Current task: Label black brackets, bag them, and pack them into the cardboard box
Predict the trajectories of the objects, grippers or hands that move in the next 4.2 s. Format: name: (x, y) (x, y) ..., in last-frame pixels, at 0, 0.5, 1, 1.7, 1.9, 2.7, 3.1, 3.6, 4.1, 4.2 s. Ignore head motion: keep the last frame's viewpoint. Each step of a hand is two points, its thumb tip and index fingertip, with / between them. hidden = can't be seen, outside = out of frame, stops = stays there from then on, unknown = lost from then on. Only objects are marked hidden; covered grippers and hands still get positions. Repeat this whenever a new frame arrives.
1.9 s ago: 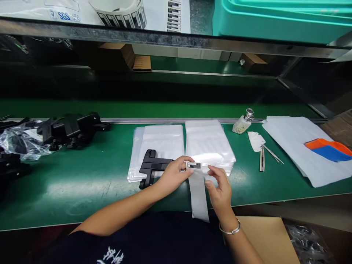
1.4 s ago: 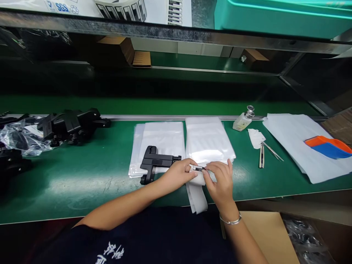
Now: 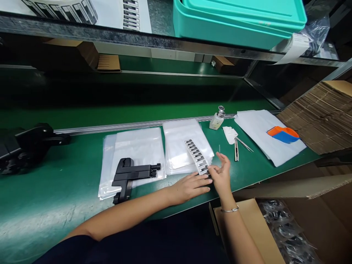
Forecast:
black plastic bracket: (131, 174) (133, 173) (139, 181) (140, 182) (140, 183) (139, 183) (140, 182) (150, 181) (139, 181) (146, 174)
white strip of labels: (197, 158) (224, 150) stops
small black-and-white label: (219, 149) (198, 159) (143, 180) (141, 182) (142, 182) (141, 183) (143, 183) (142, 184) (141, 186) (148, 182)
left hand: (199, 192)/(209, 194) (124, 163)/(129, 154) (130, 180)/(135, 166) (132, 181)/(138, 167) (132, 181)/(138, 167) (130, 182)/(137, 168) (132, 195)/(140, 187) (143, 193)/(147, 187) (112, 173)/(122, 167) (123, 176)/(131, 169)
right hand: (211, 166)/(220, 154) (205, 160)/(204, 162) (146, 171)/(150, 177) (144, 175)/(150, 180) (145, 174)/(150, 180) (144, 175)/(149, 180) (150, 174)/(150, 170) (158, 179)/(153, 168) (156, 185)/(148, 173) (162, 184)/(157, 173)

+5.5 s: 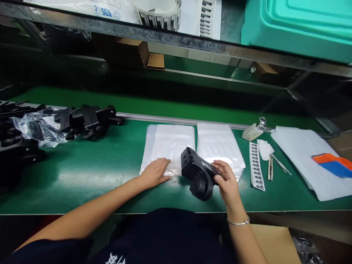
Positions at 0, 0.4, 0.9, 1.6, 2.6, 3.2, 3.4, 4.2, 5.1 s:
black plastic bracket: (198, 172) (203, 179) (207, 182) (210, 183) (179, 163) (223, 152) (192, 177) (210, 216) outside
clear plastic bag: (173, 149) (172, 151) (172, 148) (172, 147) (175, 166) (234, 175) (207, 193) (210, 211) outside
left hand: (170, 173)/(171, 164) (155, 170)/(167, 168) (158, 164)/(158, 168) (166, 160)/(167, 163) (216, 197)/(229, 192) (171, 152)/(175, 144) (183, 179)/(193, 164) (206, 223)/(220, 186) (233, 211)/(240, 210)
right hand: (213, 175)/(214, 163) (217, 184)/(219, 164) (212, 182)/(216, 163) (219, 183)/(220, 166) (189, 174)/(189, 163) (231, 176)/(240, 169) (204, 194)/(187, 192) (205, 227)/(206, 209) outside

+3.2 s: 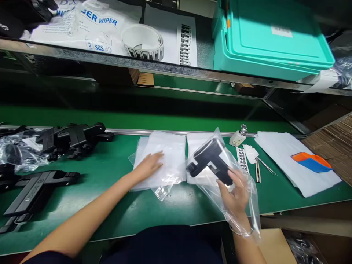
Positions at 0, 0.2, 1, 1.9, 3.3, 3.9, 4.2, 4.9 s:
black plastic bracket: (211, 159) (183, 187) (202, 225) outside hidden hidden hidden hidden
clear plastic bag: (223, 180) (198, 201) (204, 220) outside hidden hidden hidden hidden
open cardboard box with dividers: (300, 241) (300, 241) (300, 241) (300, 241) (300, 241) outside outside outside
left hand: (163, 165)/(166, 156) (174, 190)/(184, 173) (200, 233)/(209, 192) (228, 219)/(235, 217) unknown
right hand: (220, 182)/(226, 173) (195, 203)/(178, 202) (198, 237)/(198, 217) outside unknown

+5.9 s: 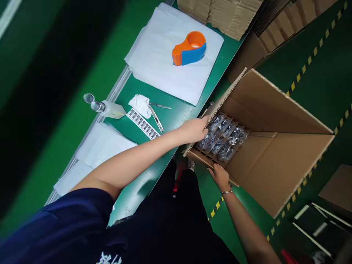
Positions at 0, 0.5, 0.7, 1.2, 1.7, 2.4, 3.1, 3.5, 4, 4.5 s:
open cardboard box with dividers: (239, 138) (232, 137) (232, 137) (243, 141) (255, 148) (261, 141) (254, 136) (250, 138) (250, 135) (255, 124)
left hand: (207, 130)/(209, 116) (201, 127)/(208, 118) (201, 127)/(207, 119) (204, 128)/(204, 126) (207, 130)/(201, 126) (210, 129)/(204, 126) (207, 129)/(205, 125) (207, 128)/(206, 125) (205, 127)/(208, 121) (204, 127)/(210, 118)
right hand: (209, 168)/(213, 168) (209, 168)/(213, 167) (209, 168)/(213, 168) (208, 170)/(211, 168) (209, 171)/(211, 168) (210, 171)/(211, 168) (209, 170)/(211, 169) (209, 170)/(212, 169) (210, 169)/(211, 167) (207, 128)/(207, 125)

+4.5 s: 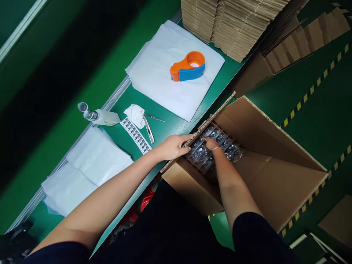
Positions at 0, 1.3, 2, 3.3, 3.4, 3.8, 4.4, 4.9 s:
open cardboard box with dividers: (231, 161) (229, 160) (232, 165) (232, 164) (232, 164) (231, 163) (235, 162) (238, 161)
left hand: (188, 148)/(197, 139) (188, 145)/(195, 138) (188, 143)/(193, 137) (188, 144)/(187, 138) (188, 144)/(187, 138) (189, 143)/(187, 138) (192, 143)/(188, 140) (193, 142)/(194, 138)
right hand: (200, 142)/(201, 138) (198, 190)/(193, 186) (189, 162)/(192, 159) (206, 175)/(208, 175) (207, 175)/(209, 174) (218, 167)/(221, 167) (218, 157)/(220, 157) (213, 149)/(215, 148)

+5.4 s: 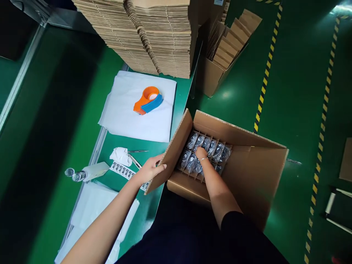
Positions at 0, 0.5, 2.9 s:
open cardboard box with dividers: (213, 159) (209, 159) (205, 148)
left hand: (168, 163)/(173, 155) (167, 164)/(173, 154) (171, 179)/(172, 166)
right hand: (193, 151)/(196, 149) (189, 152)/(192, 149) outside

